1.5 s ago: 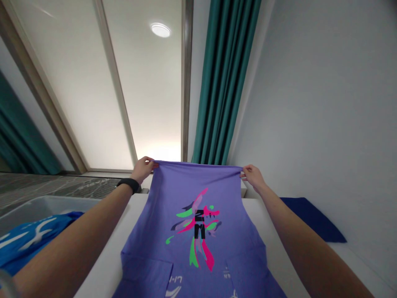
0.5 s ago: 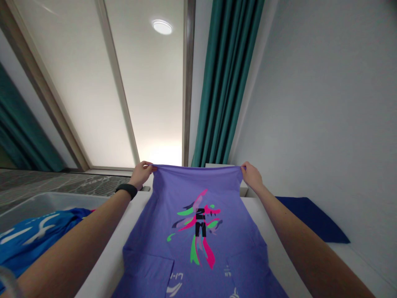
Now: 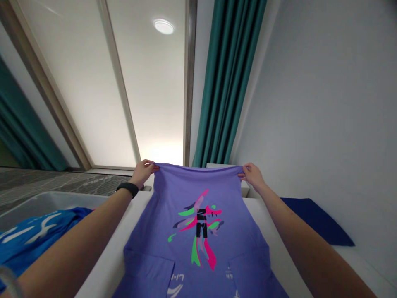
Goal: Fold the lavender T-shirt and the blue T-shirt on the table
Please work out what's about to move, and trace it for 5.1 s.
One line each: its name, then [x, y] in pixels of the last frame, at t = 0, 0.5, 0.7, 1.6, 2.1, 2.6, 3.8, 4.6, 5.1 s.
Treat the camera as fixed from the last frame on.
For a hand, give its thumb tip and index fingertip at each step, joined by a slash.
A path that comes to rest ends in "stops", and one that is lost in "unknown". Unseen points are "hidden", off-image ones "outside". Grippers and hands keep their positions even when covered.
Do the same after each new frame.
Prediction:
lavender T-shirt: [198, 236] [199, 247] [200, 250] [200, 251] [199, 252] [199, 252] [200, 251] [200, 248] [201, 244]
left hand: [156, 165]/[155, 164] [148, 188]/[148, 188] [145, 203]/[145, 204] unknown
right hand: [242, 168]/[242, 167] [246, 188]/[248, 189] [248, 202]/[249, 205] [253, 214]/[249, 216] [243, 220]/[242, 218] [247, 218]/[244, 219] [252, 210]/[250, 208] [245, 202]/[242, 197] [239, 194]/[236, 191]

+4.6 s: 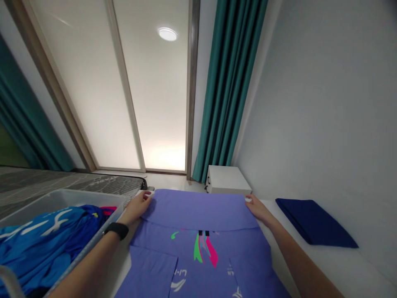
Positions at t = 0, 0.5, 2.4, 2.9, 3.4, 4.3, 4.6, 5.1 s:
lavender T-shirt: [202, 248] [203, 244] [207, 235] [209, 236] [208, 237] [208, 238] [207, 239] [205, 242]
left hand: [151, 198]/[151, 195] [155, 189]/[155, 187] [155, 191]/[160, 189] [157, 190]/[161, 189] [161, 190]/[162, 190] stops
right hand: [246, 203]/[243, 198] [241, 195]/[237, 192] [154, 213]/[152, 205] [150, 221]/[152, 217] [153, 223]/[153, 221] [152, 230]/[149, 215] [151, 230]/[149, 215] [189, 210]/[184, 203]

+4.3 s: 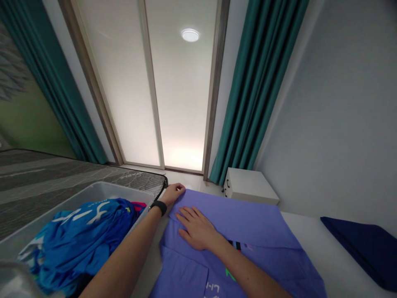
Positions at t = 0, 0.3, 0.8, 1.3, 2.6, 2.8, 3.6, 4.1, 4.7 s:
lavender T-shirt: [237, 250] [236, 250] [232, 253] [225, 252] [230, 258] [231, 258] [231, 256] [234, 267] outside
left hand: [185, 190]/[185, 191] [184, 188]/[183, 190] [185, 189]/[184, 190] [186, 189]/[185, 189] [181, 184]/[180, 186] [182, 183]/[179, 187] [182, 181]/[181, 184] [179, 184]/[178, 188] [162, 224]/[163, 226]
right hand: [179, 231]/[175, 215] [179, 231]/[175, 215] [215, 215]/[209, 207] [275, 205]/[270, 199] [287, 199]/[285, 200] [286, 200]/[287, 202] [284, 198]/[286, 199] [295, 205]/[296, 206] [330, 268]/[325, 269]

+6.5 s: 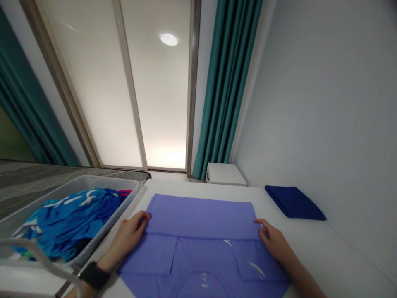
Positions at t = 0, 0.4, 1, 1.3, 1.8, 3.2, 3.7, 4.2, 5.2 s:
lavender T-shirt: [204, 247] [205, 246] [204, 243] [204, 238] [203, 238] [203, 239] [207, 239] [214, 238] [216, 234]
left hand: [147, 219]/[149, 220] [171, 221]/[173, 205] [201, 216]/[201, 204] [202, 210]/[201, 199] [202, 209]/[202, 198] [202, 210]/[201, 198] [184, 205]/[183, 196] [166, 207]/[166, 197] [152, 200]/[158, 198]
right hand: [259, 229]/[253, 223] [252, 220]/[246, 213] [207, 215]/[207, 203] [207, 209]/[208, 198] [221, 208]/[220, 198] [208, 207]/[208, 196] [206, 209]/[209, 198] [211, 210]/[211, 199] [153, 236]/[154, 231]

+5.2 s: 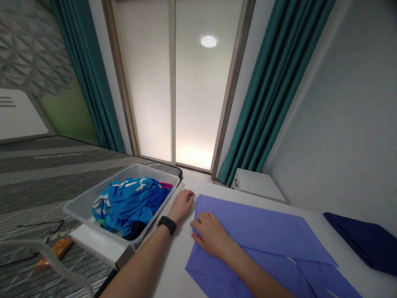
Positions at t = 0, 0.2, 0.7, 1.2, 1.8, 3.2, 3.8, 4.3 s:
left hand: [190, 197]/[194, 196] [190, 197]/[194, 196] [191, 198]/[195, 197] [194, 198]/[197, 200] [198, 196]/[198, 200] [199, 191]/[199, 200] [197, 196]/[199, 194] [198, 195]/[201, 193]
right hand: [194, 234]/[194, 229] [193, 232]/[196, 228] [215, 208]/[208, 207] [224, 202]/[219, 199] [207, 206]/[201, 205] [202, 195]/[201, 195] [203, 207]/[197, 209] [200, 215]/[196, 216]

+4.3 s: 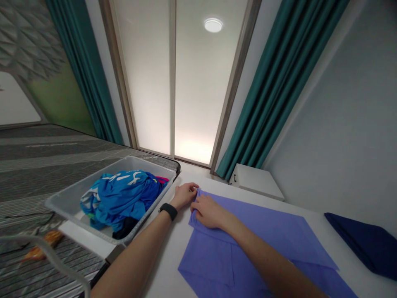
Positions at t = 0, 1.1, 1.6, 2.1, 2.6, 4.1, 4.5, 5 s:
lavender T-shirt: [261, 253] [260, 253] [262, 251] [263, 252] [261, 251] [244, 252] stops
left hand: [195, 191]/[198, 189] [196, 192]/[199, 190] [197, 190]/[201, 189] [197, 190]/[199, 191] [197, 190]/[199, 190] [205, 204]/[204, 192] [184, 184]/[186, 180] [194, 197]/[193, 186]
right hand: [196, 212]/[192, 214] [195, 221]/[190, 223] [189, 225]/[190, 222] [192, 224]/[186, 221] [197, 243]/[192, 220] [239, 219]/[243, 205] stops

